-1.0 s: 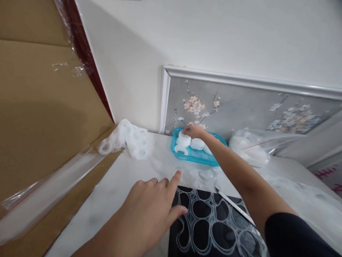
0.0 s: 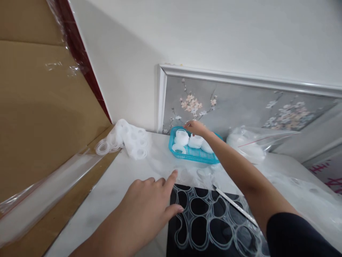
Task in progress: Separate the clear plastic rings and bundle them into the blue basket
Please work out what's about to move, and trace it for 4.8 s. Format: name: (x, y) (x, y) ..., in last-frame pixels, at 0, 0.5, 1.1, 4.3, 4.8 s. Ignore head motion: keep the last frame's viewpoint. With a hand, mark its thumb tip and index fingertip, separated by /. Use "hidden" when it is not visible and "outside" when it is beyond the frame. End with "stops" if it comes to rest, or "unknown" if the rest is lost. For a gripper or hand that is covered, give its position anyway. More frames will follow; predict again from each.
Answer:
white craft knife: (234, 205) (240, 203) outside (260, 237) hidden
cut-out translucent plastic sheet remnant: (208, 214) (208, 214) (221, 204) hidden hidden
bunch of translucent ring sheets: (126, 139) (126, 139) (126, 139) (144, 195) (179, 193)
left hand: (178, 205)/(177, 173) (203, 213)/(200, 186) (219, 192)/(214, 194) unknown
right hand: (184, 127)/(185, 130) (234, 204)/(234, 202) (284, 198)/(278, 200) (206, 204)/(212, 206) (244, 236)/(238, 235)

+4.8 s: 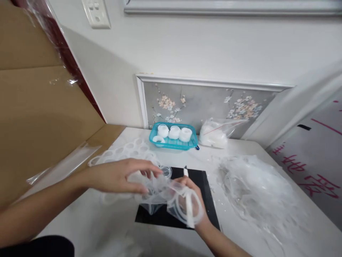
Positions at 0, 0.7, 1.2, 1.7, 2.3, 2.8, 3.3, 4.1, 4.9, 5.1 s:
white craft knife: (188, 198) (234, 198) (220, 197) (240, 188) (238, 146) (205, 178) (239, 132) (228, 237) (206, 156) (205, 154)
translucent sheet of plastic rings: (168, 194) (206, 198) (190, 199) (193, 191) (183, 155) (178, 175) (176, 134) (174, 193) (174, 189) (175, 187)
bunch of translucent ring sheets: (126, 156) (123, 131) stops
left hand: (144, 192)/(160, 172) (127, 120)/(127, 117) (186, 179)/(184, 179) (175, 190)/(175, 177) (161, 145)/(157, 138) (181, 139)/(171, 143) unknown
right hand: (172, 183)/(175, 186) (213, 180)/(206, 177) (198, 184)/(202, 178) (223, 160)/(215, 166) (221, 127)/(216, 132) (190, 172)/(194, 165) (226, 126)/(229, 129) (214, 231)/(214, 232) (201, 154)/(202, 157) (200, 152)/(200, 154)

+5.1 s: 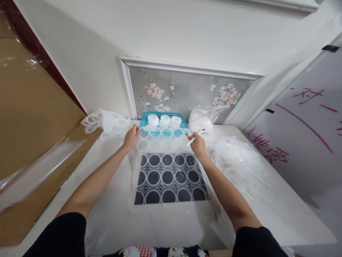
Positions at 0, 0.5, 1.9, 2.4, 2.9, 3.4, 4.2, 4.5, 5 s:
white craft knife: (193, 139) (201, 149) (163, 165) (158, 166) (150, 185) (170, 171) (167, 195) (191, 160) (187, 174)
translucent sheet of plastic rings: (168, 171) (168, 172) (170, 160) stops
left hand: (140, 130)/(141, 131) (144, 146)/(145, 144) (151, 193)/(149, 192) (150, 197)/(151, 191) (152, 198)/(152, 191) (152, 200)/(156, 194) (157, 200)/(160, 193) (159, 198)/(158, 195) (171, 199)/(171, 193)
right hand: (189, 138)/(190, 140) (194, 143)/(190, 151) (150, 169)/(151, 172) (148, 175)/(150, 178) (147, 182)/(144, 186) (159, 176)/(159, 181) (161, 183)/(157, 185) (179, 160)/(176, 161) (175, 180)/(172, 181)

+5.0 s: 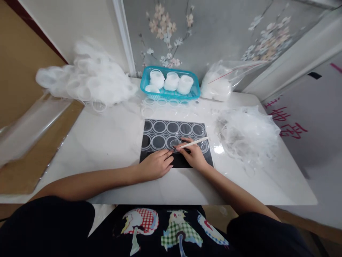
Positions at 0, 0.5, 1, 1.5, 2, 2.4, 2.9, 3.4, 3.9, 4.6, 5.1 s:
white craft knife: (191, 143) (215, 113) (198, 143) (198, 140) (215, 137) (254, 142) (234, 144) (207, 145) (247, 130) (224, 150) (254, 128)
left hand: (172, 165)/(172, 160) (171, 167)/(172, 162) (160, 141)/(158, 144) (166, 131)/(163, 132) (181, 146)/(189, 134) (210, 129)/(207, 128) (246, 121)/(276, 108) (183, 157)/(185, 156) (183, 165)/(186, 156) (196, 167)/(198, 158) (195, 169)/(198, 159)
right hand: (178, 148)/(174, 149) (195, 116)/(188, 116) (185, 143)/(182, 147) (190, 140)/(186, 143) (199, 137)/(196, 147) (233, 133)/(226, 135) (215, 134)/(209, 135) (192, 145)/(189, 147) (220, 126)/(212, 125) (206, 147)/(201, 147) (235, 127)/(229, 126)

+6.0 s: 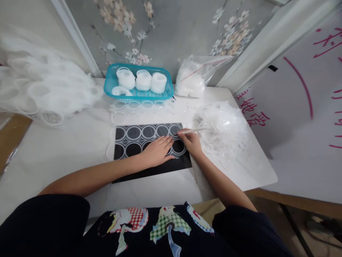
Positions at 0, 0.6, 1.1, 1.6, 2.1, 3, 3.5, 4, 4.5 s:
white craft knife: (193, 131) (192, 119) (176, 131) (176, 140) (164, 132) (165, 143) (149, 133) (150, 132) (148, 142)
left hand: (174, 157)/(174, 142) (172, 163)/(173, 144) (167, 165)/(169, 147) (168, 168)/(170, 147) (156, 167)/(159, 148) (143, 164)/(155, 154) (138, 166)/(145, 154) (136, 167)/(141, 154) (135, 167)/(141, 153)
right hand: (178, 131)/(176, 134) (183, 115)/(177, 118) (164, 135)/(161, 137) (165, 137)/(161, 138) (151, 136)/(150, 140) (159, 134)/(156, 135) (137, 137)/(135, 139) (135, 140)/(134, 142) (139, 142)/(136, 144)

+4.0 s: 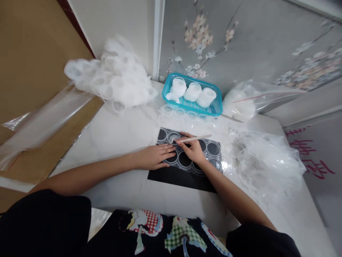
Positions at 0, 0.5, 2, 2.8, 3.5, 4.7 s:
white craft knife: (192, 138) (186, 147) (253, 119) (231, 152) (255, 153) (188, 128)
left hand: (169, 166)/(175, 156) (169, 166)/(175, 155) (164, 169)/(175, 157) (155, 154)/(152, 150) (152, 161)/(153, 159) (157, 185)/(161, 170)
right hand: (177, 142)/(174, 143) (178, 145)/(174, 145) (231, 107)/(226, 105) (214, 155)/(211, 157) (225, 153)/(221, 154) (177, 130)/(172, 130)

